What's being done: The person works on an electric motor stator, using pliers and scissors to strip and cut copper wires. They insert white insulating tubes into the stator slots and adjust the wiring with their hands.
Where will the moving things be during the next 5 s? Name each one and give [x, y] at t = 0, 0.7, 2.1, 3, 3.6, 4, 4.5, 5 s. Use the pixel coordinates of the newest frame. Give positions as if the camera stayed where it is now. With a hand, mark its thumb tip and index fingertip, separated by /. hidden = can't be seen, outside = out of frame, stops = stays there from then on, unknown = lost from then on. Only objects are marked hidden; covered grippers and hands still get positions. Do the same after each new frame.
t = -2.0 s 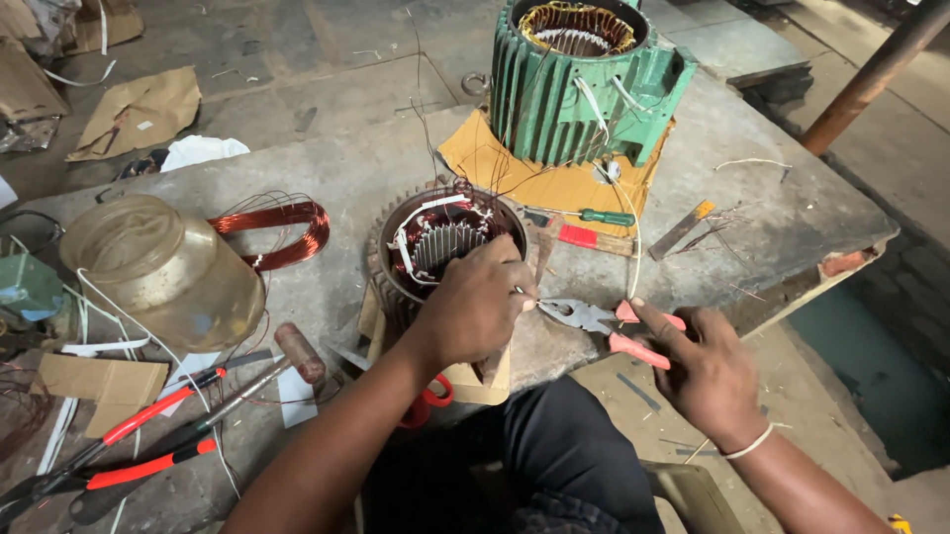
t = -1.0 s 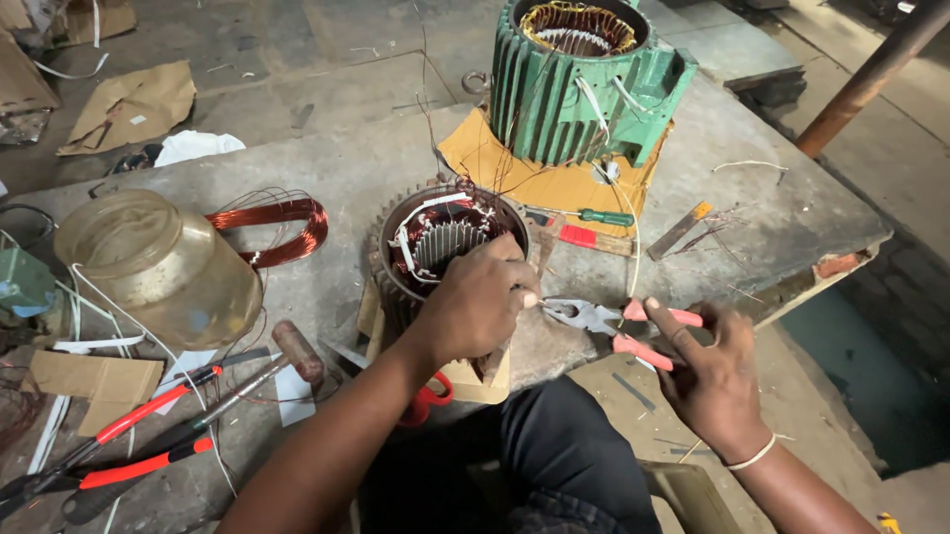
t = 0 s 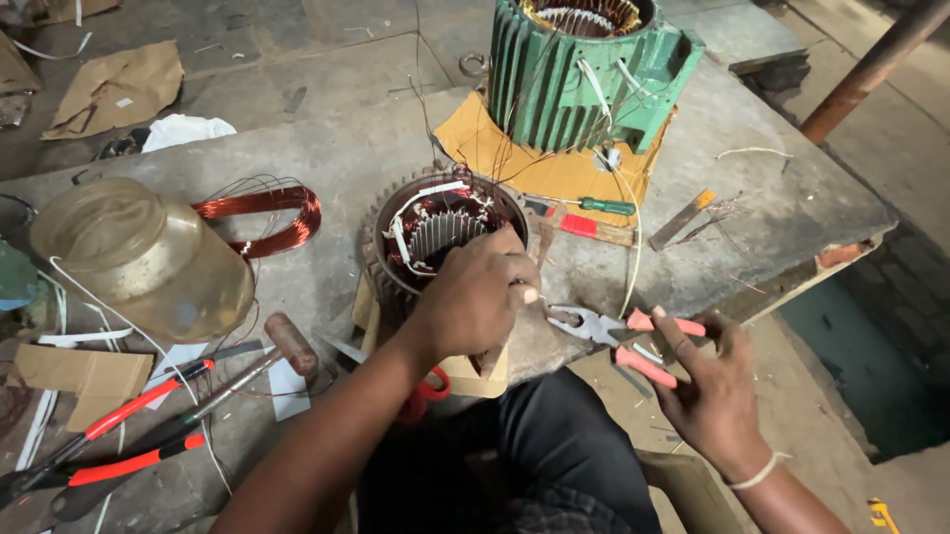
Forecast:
pink-handled pliers: [617, 335] [613, 324] [615, 328] [591, 378] [582, 358] [542, 385] [639, 346] [637, 331]
long white insulating tube: [638, 240] [638, 240] [638, 240] [638, 240] [638, 240] [522, 260] [709, 244] [715, 237]
left hand: [520, 292]/[529, 289] [528, 294]/[528, 291] [528, 295]/[530, 287] [525, 296]/[530, 291] [466, 333]/[458, 335] [419, 361]/[416, 348] [608, 309]/[579, 267] [606, 302]/[576, 272]
right hand: [656, 382]/[656, 315] [658, 362]/[655, 302] [665, 372]/[667, 313] [626, 436]/[592, 405] [587, 396]/[577, 401] [558, 421]/[534, 405] [649, 389]/[631, 365] [638, 374]/[623, 349]

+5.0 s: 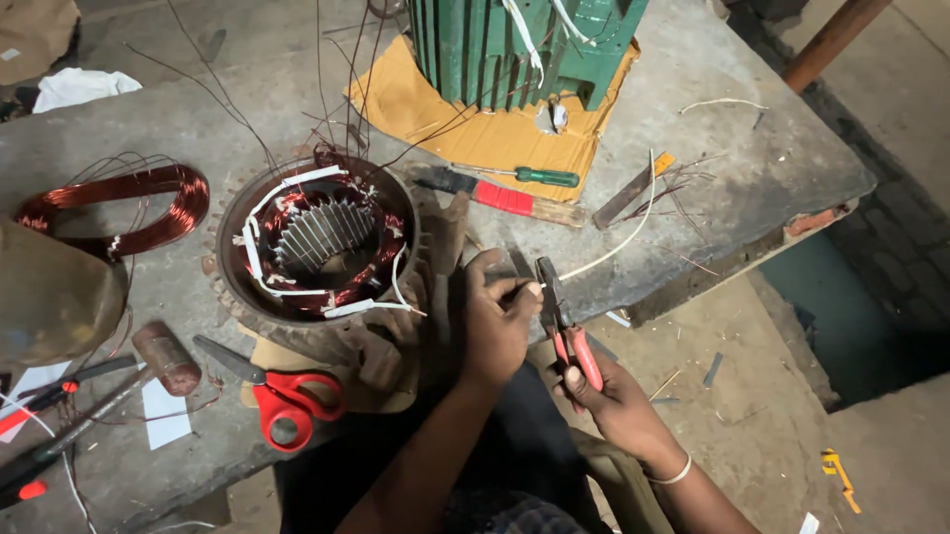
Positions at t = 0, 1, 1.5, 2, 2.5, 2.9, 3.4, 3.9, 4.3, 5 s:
pink-handled pliers: [564, 326] [517, 284] stops
long white insulating tube: [637, 230] [604, 228] stops
short white insulating tube: hidden [517, 368] [427, 302] [427, 307] [423, 301] [408, 310] [372, 310] [326, 307] [343, 286] [347, 282]
left hand: [535, 290]/[503, 254] [504, 367]/[492, 352] [360, 354]/[380, 322] [392, 314]/[418, 303] [389, 312]/[416, 284] [375, 312]/[388, 275] [330, 325]/[342, 309] [308, 333]/[303, 301] [313, 317]/[314, 296] [314, 302]/[329, 285]
right hand: [567, 371]/[557, 340] [526, 381]/[517, 353] [459, 328]/[461, 311] [447, 313]/[450, 299] [436, 320]/[445, 303] [422, 322]/[421, 290] [400, 329]/[356, 296] [360, 308]/[342, 287] [364, 289]/[368, 275] [366, 275]/[358, 268]

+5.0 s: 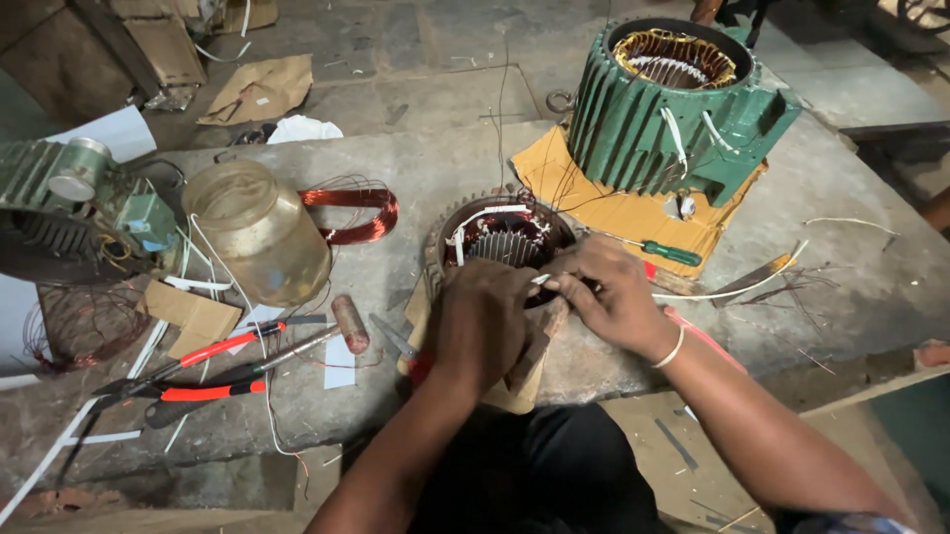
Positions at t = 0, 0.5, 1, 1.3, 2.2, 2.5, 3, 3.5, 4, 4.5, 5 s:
short white insulating tube: [542, 279] [551, 282] [553, 277] [554, 276] [558, 274] [574, 270] [544, 271] [512, 293] [510, 278] [510, 282] [529, 280]
left hand: [518, 288]/[529, 279] [532, 319]/[540, 284] [517, 303]/[527, 285] [532, 291]/[534, 278] [550, 298]/[547, 277] [575, 292]/[561, 275] [506, 293]/[522, 272] [475, 288]/[488, 293] [481, 300]/[478, 300] [497, 363]/[500, 278] [491, 330]/[506, 269]
right hand: [555, 278]/[551, 271] [564, 278]/[553, 277] [548, 282]/[569, 278] [550, 284]/[555, 277] [570, 279]/[570, 273] [573, 272]/[573, 263] [568, 271]/[560, 264] [538, 298]/[541, 286] [541, 286]/[532, 277] [504, 366]/[530, 287] [572, 314]/[603, 255]

